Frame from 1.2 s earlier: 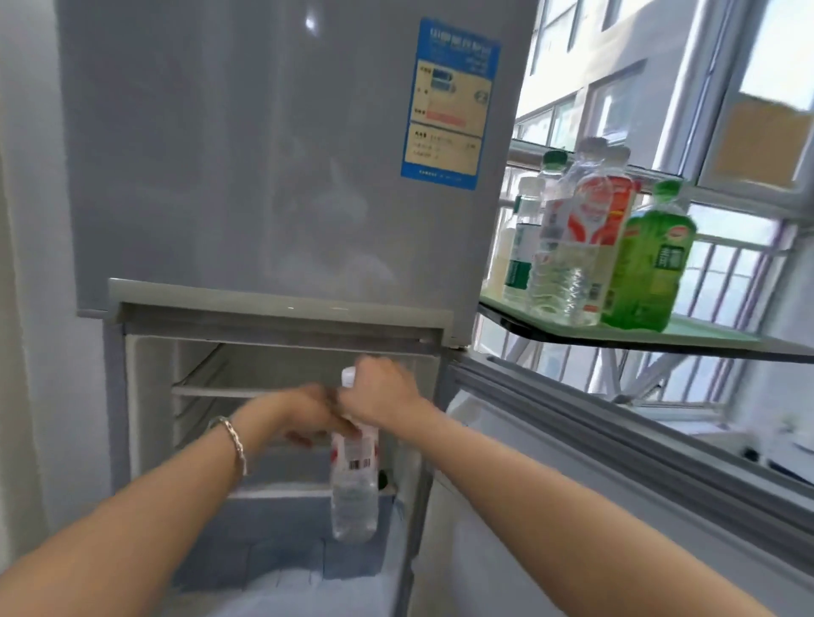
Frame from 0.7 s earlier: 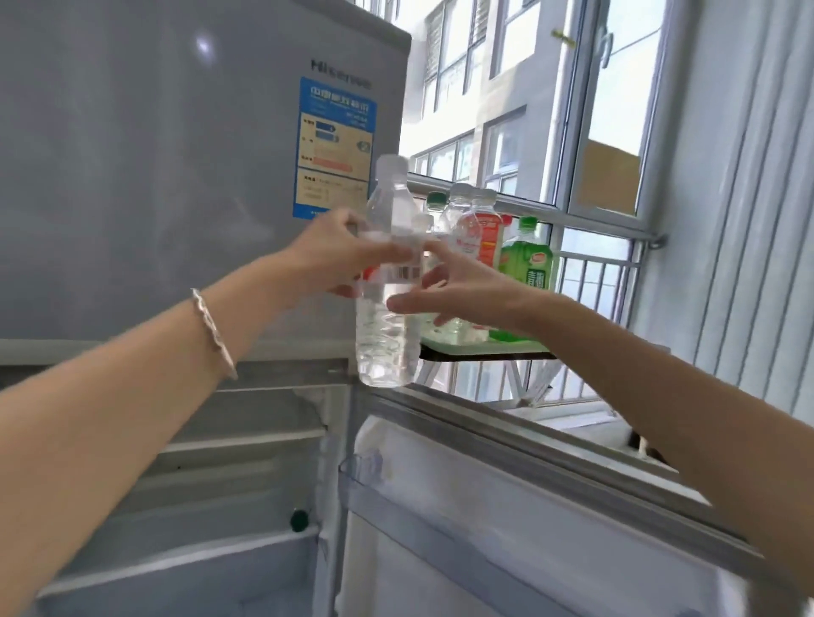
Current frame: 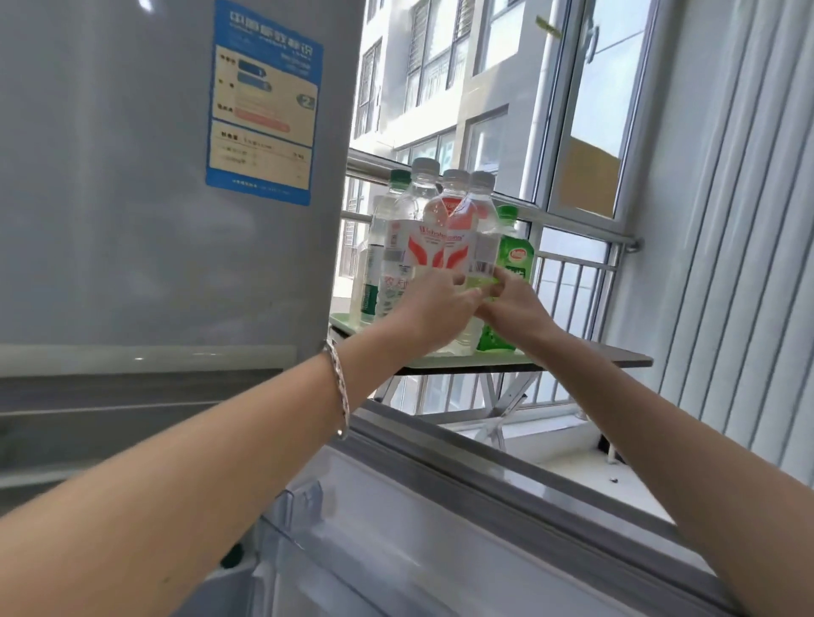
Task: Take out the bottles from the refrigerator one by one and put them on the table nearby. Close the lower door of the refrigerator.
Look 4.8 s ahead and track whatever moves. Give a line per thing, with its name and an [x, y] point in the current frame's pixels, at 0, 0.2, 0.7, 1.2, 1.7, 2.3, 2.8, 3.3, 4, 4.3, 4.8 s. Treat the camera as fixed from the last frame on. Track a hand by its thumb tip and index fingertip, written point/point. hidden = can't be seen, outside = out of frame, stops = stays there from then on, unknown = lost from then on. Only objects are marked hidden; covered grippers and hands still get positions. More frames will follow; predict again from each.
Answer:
clear bottle with dark green cap: [232, 555] [232, 555] [232, 555] [232, 555] [201, 551] [158, 545] [201, 433] [459, 249] [512, 268] [503, 268] [503, 268]
gray lower refrigerator door: [490, 553] [490, 553] [490, 553] [490, 553] [490, 553] [490, 553] [490, 553] [490, 553] [490, 553] [490, 553] outside
left hand: [482, 289]/[480, 291] [482, 303]/[485, 298] [357, 310]/[361, 325] [137, 547]/[134, 549] [142, 565]/[140, 557] [144, 559]/[143, 522] [231, 417]/[233, 415] [483, 236]/[435, 216] [544, 306]/[529, 284] [499, 339]/[506, 346] [440, 458]/[430, 416]
right hand: [451, 306]/[463, 277] [450, 310]/[462, 282] [399, 256]/[380, 251] [153, 535]/[170, 529] [197, 585]/[214, 559] [157, 528]/[166, 481] [221, 382]/[252, 287] [448, 320]/[477, 237] [512, 315]/[504, 289] [521, 313]/[535, 291] [487, 461]/[469, 438]

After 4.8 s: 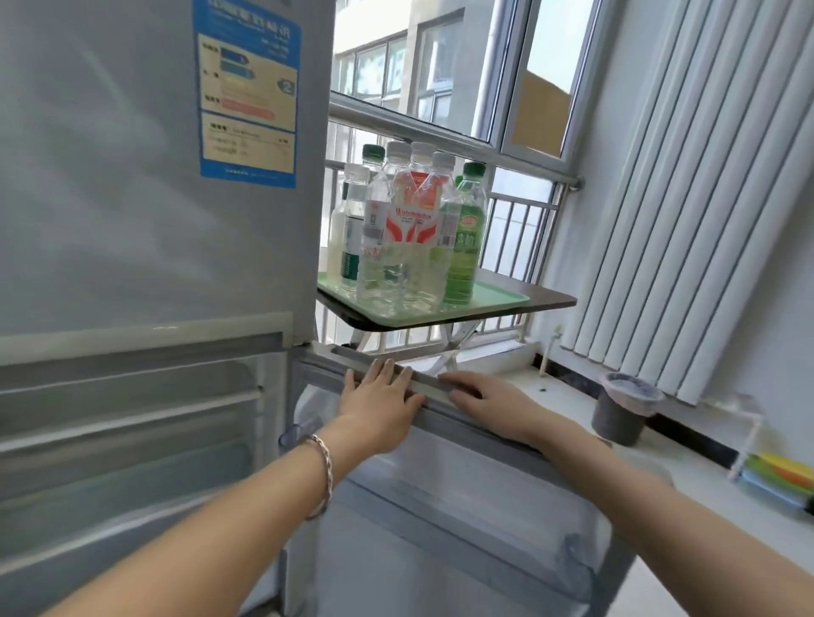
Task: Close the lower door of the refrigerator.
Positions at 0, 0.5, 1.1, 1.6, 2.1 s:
gray lower refrigerator door: [464, 509] [411, 546] [144, 615] [128, 555] [138, 537]
left hand: [417, 395]/[407, 363] [386, 436]/[355, 388] [99, 470]/[142, 437] outside outside
right hand: [452, 395]/[437, 378] [399, 449]/[376, 433] [164, 500]/[182, 427] [51, 523]/[99, 389] [67, 517]/[92, 382]

